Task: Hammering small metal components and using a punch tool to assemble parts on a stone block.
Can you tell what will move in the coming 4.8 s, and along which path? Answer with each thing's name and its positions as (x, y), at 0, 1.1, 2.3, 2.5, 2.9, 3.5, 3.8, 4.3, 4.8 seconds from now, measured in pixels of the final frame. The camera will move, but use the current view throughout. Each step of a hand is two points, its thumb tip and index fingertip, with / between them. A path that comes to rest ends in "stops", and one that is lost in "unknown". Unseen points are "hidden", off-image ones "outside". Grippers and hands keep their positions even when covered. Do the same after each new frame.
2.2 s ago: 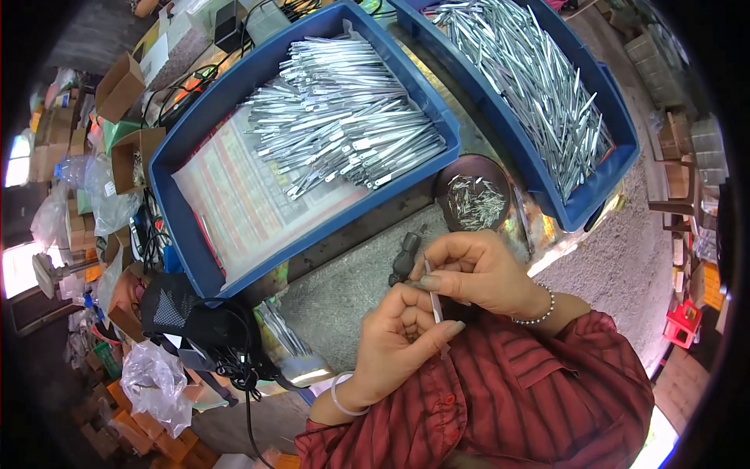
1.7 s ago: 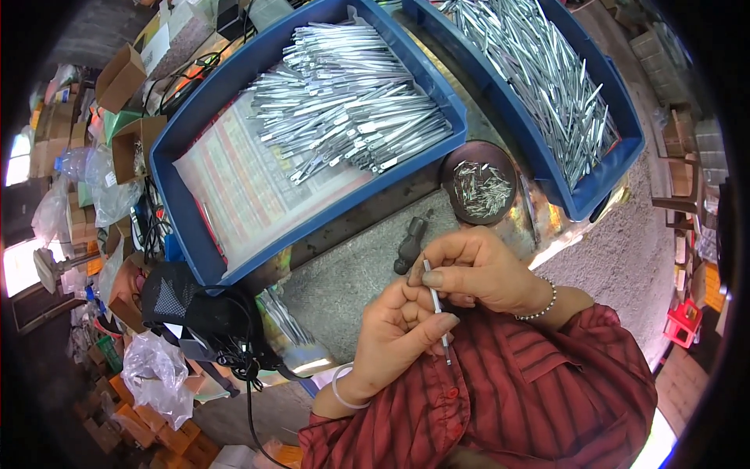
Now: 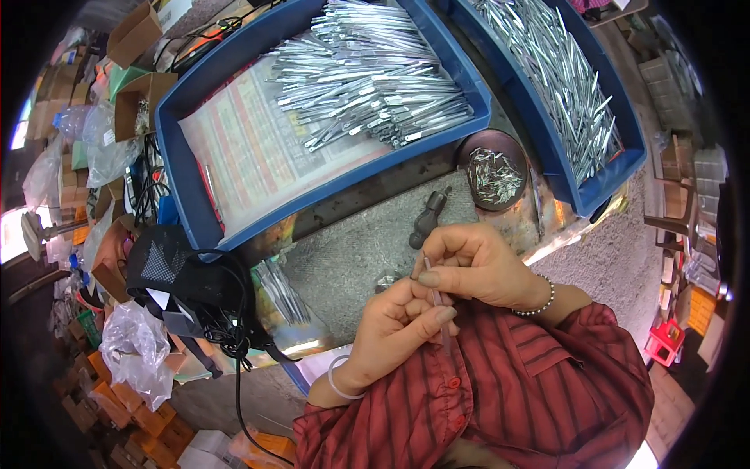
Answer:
slim silver metal strip: (439, 306) (414, 314) (402, 327) (402, 327) (382, 311) (284, 302) (263, 250) (275, 236) (292, 283)
left hand: (444, 312)/(444, 304) (425, 320)/(424, 308) (407, 327)/(418, 324) (404, 327)/(421, 322) (372, 324)/(384, 305) (280, 320)/(278, 308) (278, 308)/(273, 297) (278, 251)/(268, 242) (288, 309)/(280, 304)
right hand: (427, 281)/(427, 276) (401, 286)/(401, 286) (388, 308)/(395, 301) (387, 308)/(396, 300) (386, 301)/(394, 291) (447, 281)/(440, 265) (434, 294)/(430, 281) (408, 318)/(401, 303) (408, 316)/(399, 302)

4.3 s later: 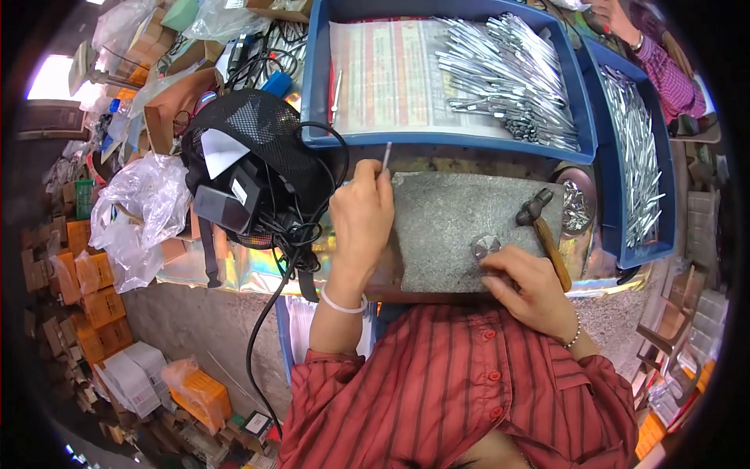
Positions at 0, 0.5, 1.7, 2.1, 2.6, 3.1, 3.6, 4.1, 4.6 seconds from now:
ball-peen hammer with wooden handle: (543, 231) (543, 231) (555, 229) (559, 225) (563, 252) (554, 252) (594, 217) (587, 233) (592, 220)
slim silver metal strip: (386, 162) (378, 214) hidden hidden hidden hidden hidden hidden hidden
slim silver metal strip: hidden hidden hidden hidden hidden hidden hidden (425, 140) (437, 123)
left hand: (382, 176)/(375, 164) (354, 239)/(357, 227) (370, 232)/(348, 204) (452, 200)/(457, 172) (454, 86)/(453, 78) (448, 88)/(450, 84) (443, 75)/(444, 65) (398, 137)/(397, 129) (416, 130)/(408, 121)
right hand: (491, 283)/(492, 266) (490, 281)/(490, 264) (556, 253)/(565, 238) (545, 249)/(559, 221) (545, 267)/(547, 248) (537, 265)/(541, 247) (578, 223)/(584, 217) (568, 244)/(571, 242) (568, 242)/(572, 238)

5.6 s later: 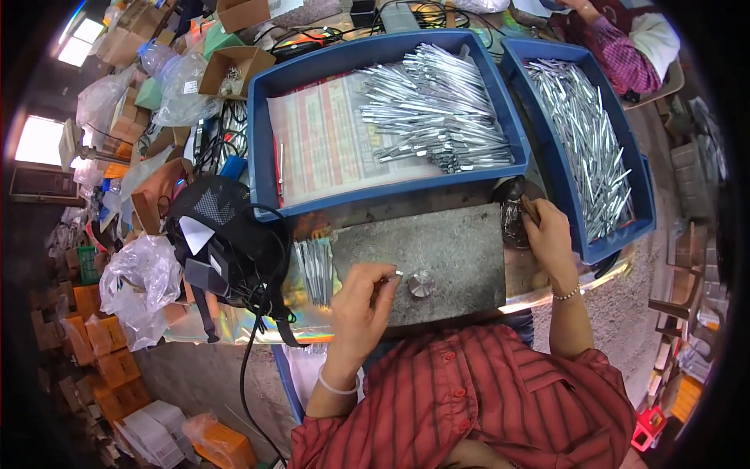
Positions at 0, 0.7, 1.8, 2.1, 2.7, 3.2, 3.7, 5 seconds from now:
ball-peen hammer with wooden handle: (526, 205) (548, 199) (471, 265) (464, 265) (466, 269) (474, 270) (472, 271) (469, 287)
slim silver metal strip: (390, 276) (354, 286) (401, 280) (398, 282) (391, 298) (366, 289) (374, 291) (421, 304)
tiny metal clip: hidden hidden (444, 302) (436, 308) (432, 307) (407, 294) hidden hidden
left hand: (392, 281)/(389, 270) (381, 291)/(376, 287) (414, 291)/(420, 281) (411, 295)/(419, 286) (418, 308)/(417, 300) (394, 293)/(392, 284) (406, 289)/(405, 285) (412, 300)/(425, 289)
right hand: (531, 216)/(537, 213) (537, 214)/(543, 219) (453, 303)/(453, 289) (443, 312)/(447, 290) (442, 309)/(445, 289) (462, 292)/(460, 275) (460, 294)/(459, 278) (445, 326)/(444, 294)

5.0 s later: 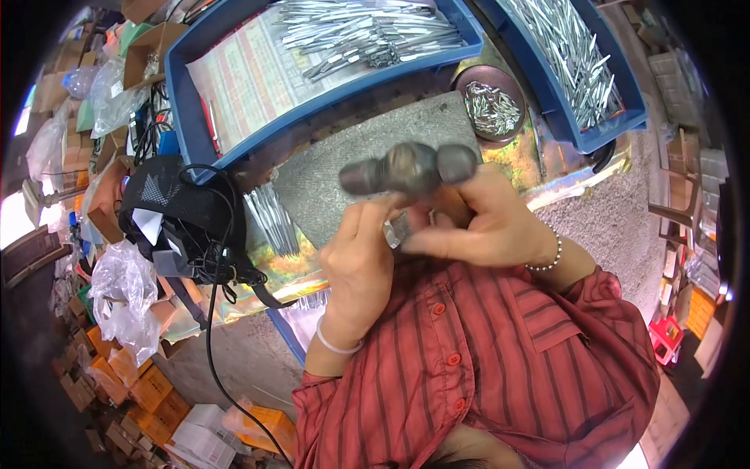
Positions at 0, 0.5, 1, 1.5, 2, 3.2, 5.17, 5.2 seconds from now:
ball-peen hammer with wooden handle: (436, 188) (471, 212) (474, 243) hidden (460, 242) (439, 148) stops
slim silver metal strip: (389, 226) (390, 209) (396, 207) (402, 208) (393, 206) (344, 239) (409, 264) (410, 265)
curved metal hand tool: (538, 148) hidden hidden hidden hidden (548, 152) (416, 236) (415, 237)
left hand: (379, 224)/(389, 206) (383, 216)/(385, 215) (385, 211)/(386, 207) (386, 213)/(388, 210) (386, 218)/(385, 211) (364, 234)/(376, 219) (410, 252)/(404, 245) (412, 249)/(405, 243)
right hand: (419, 246)/(407, 205) (467, 275)/(461, 198) (488, 281)/(457, 234) (516, 317)/(479, 271) (504, 296)/(485, 241) (551, 165)/(552, 148) (412, 244)/(421, 234) (410, 237)/(421, 230)

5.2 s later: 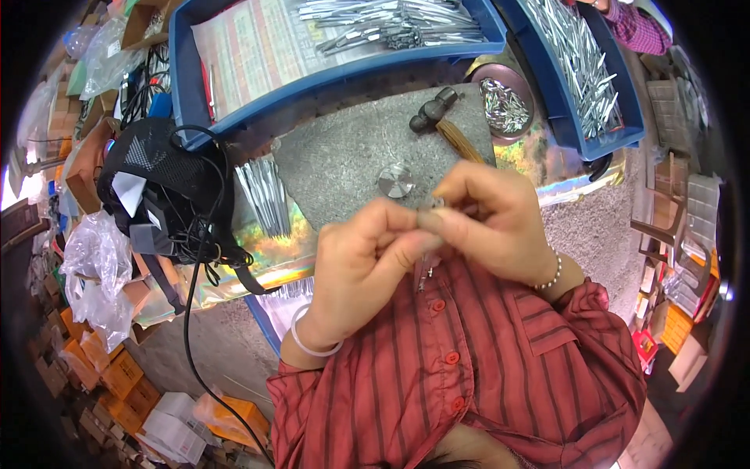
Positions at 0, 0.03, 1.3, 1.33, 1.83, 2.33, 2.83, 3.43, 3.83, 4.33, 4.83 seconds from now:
slim silver metal strip: (422, 249) (423, 250) (473, 204) (469, 200) (392, 203) (436, 215) (417, 241) (415, 208) (420, 204) (425, 208) (430, 200)
curved metal hand tool: (436, 217) (435, 218) (485, 194) (496, 196) (543, 122) (542, 146) stops
left hand: (424, 235)/(416, 228) (426, 232)/(418, 226) (488, 209)/(480, 209) (486, 210)/(478, 210) (386, 202)/(378, 189) (407, 230)/(409, 214) (416, 250)/(412, 231) (417, 221)/(412, 196) (420, 215)/(416, 195) (428, 219)/(417, 194) (426, 209)/(426, 204)
right hand: (432, 225)/(440, 216) (430, 217)/(441, 211) (500, 145)/(498, 158) (518, 142)/(511, 152) (549, 134)/(554, 112) (457, 210)/(448, 201) (402, 204)/(394, 201) (401, 170)/(393, 172) (404, 166)/(396, 161) (412, 171)/(409, 159) (426, 170)/(423, 164)

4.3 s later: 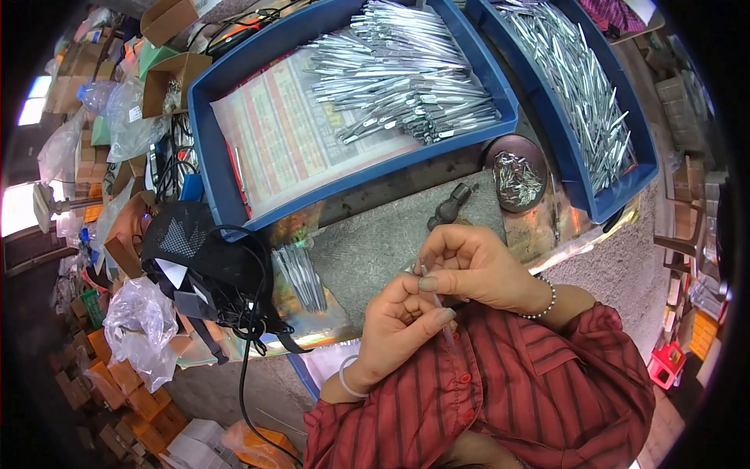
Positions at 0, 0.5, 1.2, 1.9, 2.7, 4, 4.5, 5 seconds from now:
ball-peen hammer with wooden handle: (459, 218) (459, 218) (459, 218) (459, 218) (459, 218) (459, 218) (470, 224) (478, 225)
slim silver metal strip: (438, 308) (443, 303) (446, 312) (439, 320) (421, 324) (404, 327) (306, 283) hidden
left hand: (442, 313)/(434, 291) (440, 308)/(441, 300) (446, 309)/(448, 299) (437, 314)/(449, 305) (418, 320)/(435, 311) (407, 330)/(416, 317) (305, 298)/(302, 287) (320, 292)/(320, 282)
right hand: (427, 283)/(425, 268) (438, 284)/(436, 274) (436, 281)/(435, 274) (423, 299)/(431, 283) (403, 305)/(409, 290) (442, 279)/(439, 256) (487, 248)/(480, 212) (498, 247)/(488, 215)

